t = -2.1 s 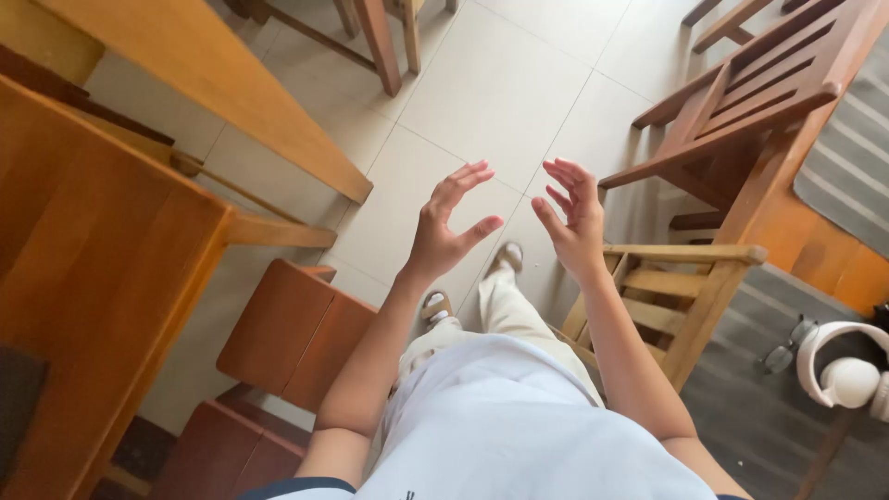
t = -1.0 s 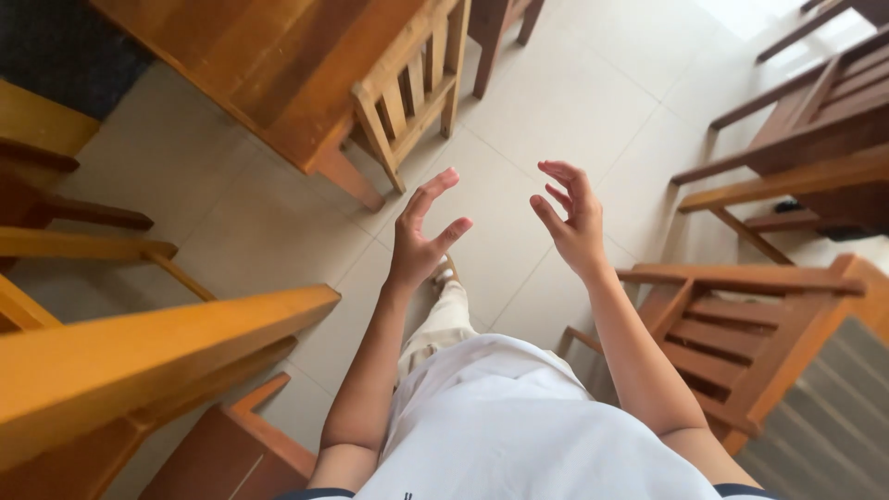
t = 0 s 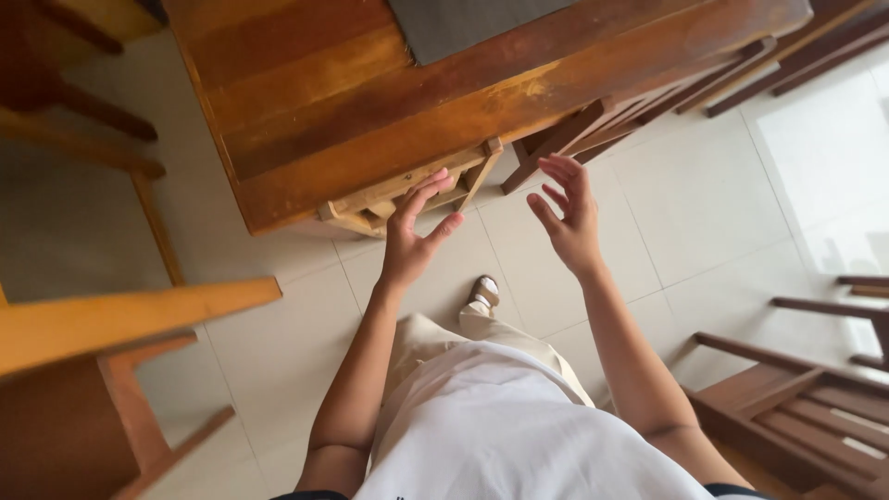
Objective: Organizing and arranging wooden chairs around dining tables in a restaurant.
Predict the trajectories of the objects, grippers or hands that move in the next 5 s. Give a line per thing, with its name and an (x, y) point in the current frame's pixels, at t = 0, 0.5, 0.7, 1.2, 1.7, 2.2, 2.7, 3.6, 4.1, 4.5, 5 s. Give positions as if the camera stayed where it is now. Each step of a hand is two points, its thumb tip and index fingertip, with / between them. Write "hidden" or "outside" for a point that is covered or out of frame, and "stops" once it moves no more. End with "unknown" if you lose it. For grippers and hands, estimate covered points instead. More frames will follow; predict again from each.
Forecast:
light unvarnished wooden chair: (414, 192) (414, 192) (414, 192) (425, 191) (431, 196) (429, 218) (439, 242) (450, 288) stops
left hand: (462, 217)/(451, 181) (380, 203)/(358, 187) (342, 196)/(319, 190) (338, 194)/(332, 193) (338, 196)/(340, 206) (359, 246)/(363, 261) (387, 307)/(391, 321) (403, 375)/(404, 384) (438, 381)/(420, 375) (523, 362)/(504, 344) (686, 290)/(662, 262)
right hand: (528, 195)/(551, 157) (481, 171)/(489, 133) (480, 153)/(487, 123) (476, 145)/(479, 136) (485, 149)/(489, 150) (507, 197)/(509, 200) (533, 249)/(535, 252) (545, 319)/(546, 318) (544, 342)/(555, 320) (597, 326)/(611, 303) (745, 252)/(761, 228)

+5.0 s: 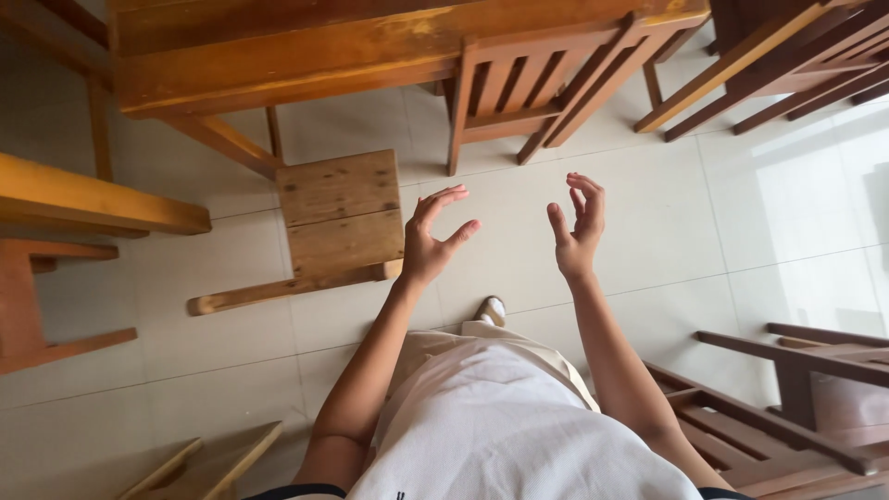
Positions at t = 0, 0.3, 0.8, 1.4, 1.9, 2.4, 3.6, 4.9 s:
reddish-brown slatted wooden chair: (525, 90) (525, 90) (525, 90) (525, 90) (526, 93) (521, 97) (522, 138) (522, 180)
left hand: (478, 225)/(466, 196) (539, 193)/(525, 169) (554, 96)/(539, 77) (497, 10)/(477, 4) (473, 48)/(463, 45) (466, 46)/(464, 62) (495, 131)/(493, 150) (522, 197)/(509, 204)
right hand: (550, 203)/(570, 182) (609, 167)/(628, 144) (628, 84)/(646, 62) outside (611, 21)/(607, 17) (608, 27)/(606, 38) (641, 102)/(639, 113) (651, 189)/(650, 198)

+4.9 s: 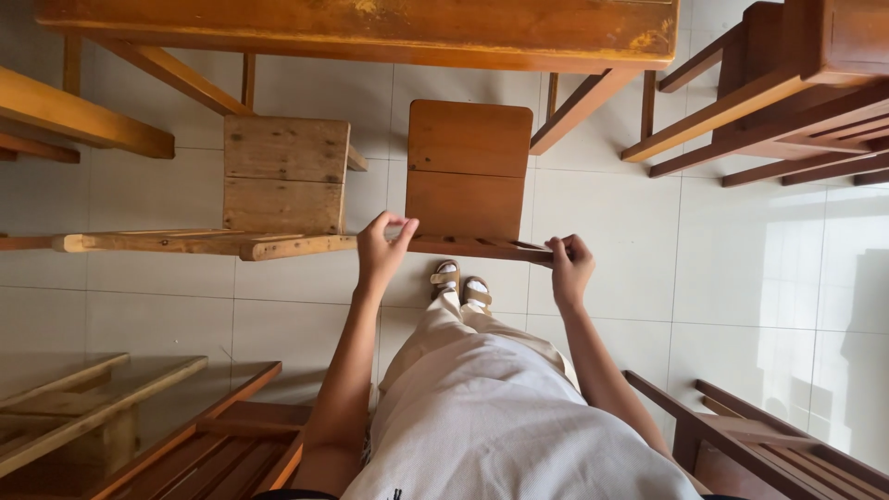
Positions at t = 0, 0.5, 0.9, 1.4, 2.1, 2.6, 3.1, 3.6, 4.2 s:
reddish-brown slatted wooden chair: (778, 118) (778, 118) (778, 118) (778, 118) (778, 118) (778, 118) (778, 118) (778, 118) (781, 144)
left hand: (414, 220)/(404, 223) (499, 225)/(494, 195) (543, 222)/(542, 193) (691, 233)/(692, 202) (863, 239)/(860, 176) outside outside outside outside
right hand: (557, 241)/(554, 250) (572, 205)/(572, 198) (598, 215)/(609, 202) (730, 232)/(755, 220) outside outside outside outside outside

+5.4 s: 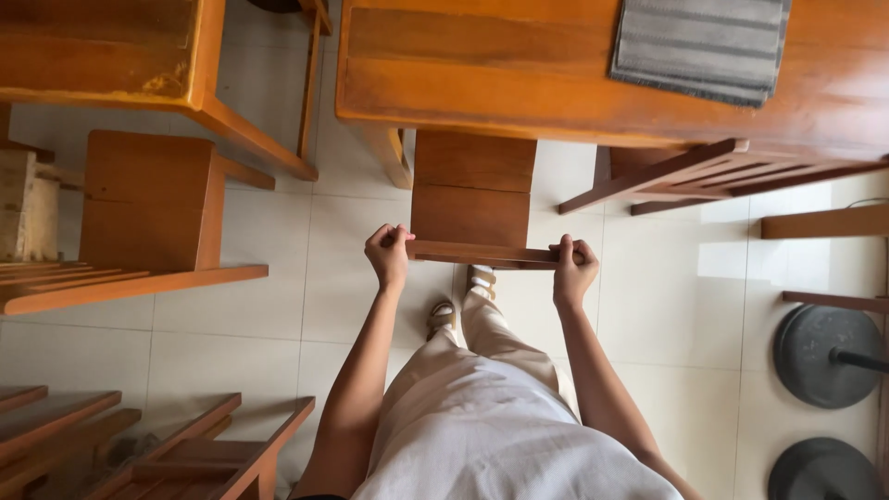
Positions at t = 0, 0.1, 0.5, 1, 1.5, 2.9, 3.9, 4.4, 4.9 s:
reddish-brown slatted wooden chair: (474, 211) (472, 217) (469, 238) (476, 256) stops
reddish-brown slatted wooden chair: (708, 174) (708, 174) (708, 174) (708, 174) (708, 174) (708, 174) (708, 174) (711, 176) (702, 195)
left hand: (401, 225)/(400, 245) (399, 240)/(399, 260) (398, 277)/(395, 297) (418, 301)/(418, 288) (450, 301)/(449, 273) (812, 299)/(795, 276) (748, 137)/(724, 129) (693, 134)/(684, 155) (688, 189)/(689, 203)
right hand: (566, 233)/(557, 248) (566, 247)/(557, 264) (562, 291)/(552, 308) (563, 312)/(567, 298) (562, 304)/(575, 278) (864, 298)/outside (885, 144)/outside (838, 157)/(831, 159) (847, 182)/(836, 186)

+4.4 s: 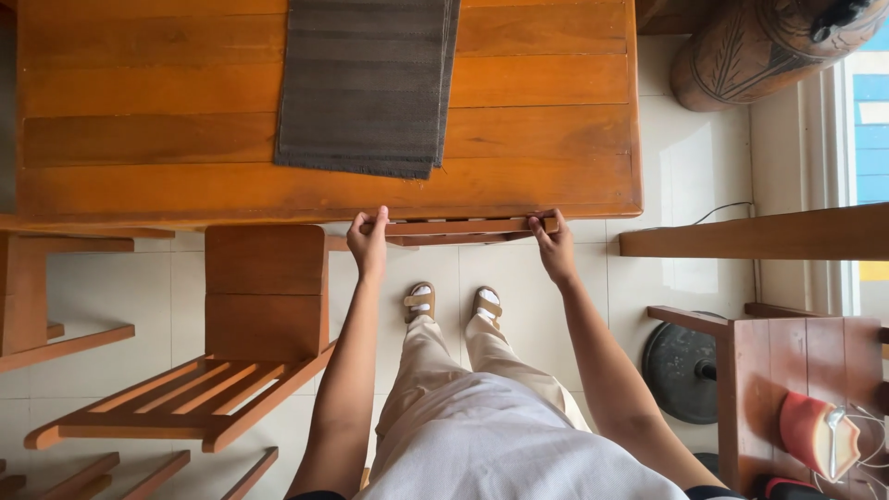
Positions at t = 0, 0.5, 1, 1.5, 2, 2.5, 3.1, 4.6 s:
reddish-brown slatted wooden chair: (465, 231) (459, 249) (455, 283) (455, 327) (463, 362) stops
left hand: (382, 209)/(380, 229) (387, 263)/(385, 278) (386, 328)/(380, 344) (383, 393)/(377, 411) (416, 449)/(405, 454) outside/(491, 482) (670, 440)/(654, 407) (559, 199)/(539, 223)
right hand: (531, 219)/(533, 219) (539, 245)/(539, 246) (540, 336)/(540, 337) (540, 405)/(539, 403) (538, 443)/(554, 416) (546, 463)/(565, 437) (698, 410)/(719, 384) (616, 170)/(641, 141)

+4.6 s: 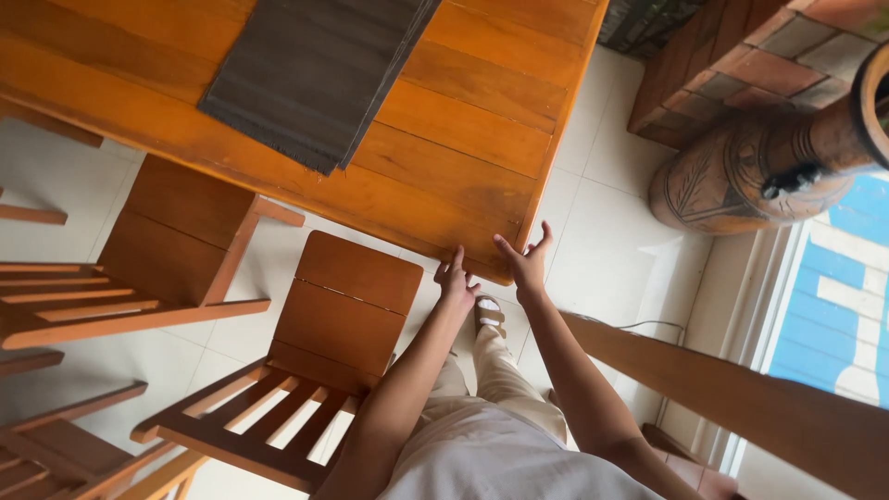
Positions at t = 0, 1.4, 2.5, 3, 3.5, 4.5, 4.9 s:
left hand: (461, 247)/(444, 264) (419, 311)/(427, 308) (393, 356)/(394, 348) (370, 427)/(369, 395) outside outside outside
right hand: (498, 237)/(541, 221) (469, 315)/(460, 320) (440, 363)/(438, 359) (422, 392)/(427, 382) outside outside outside

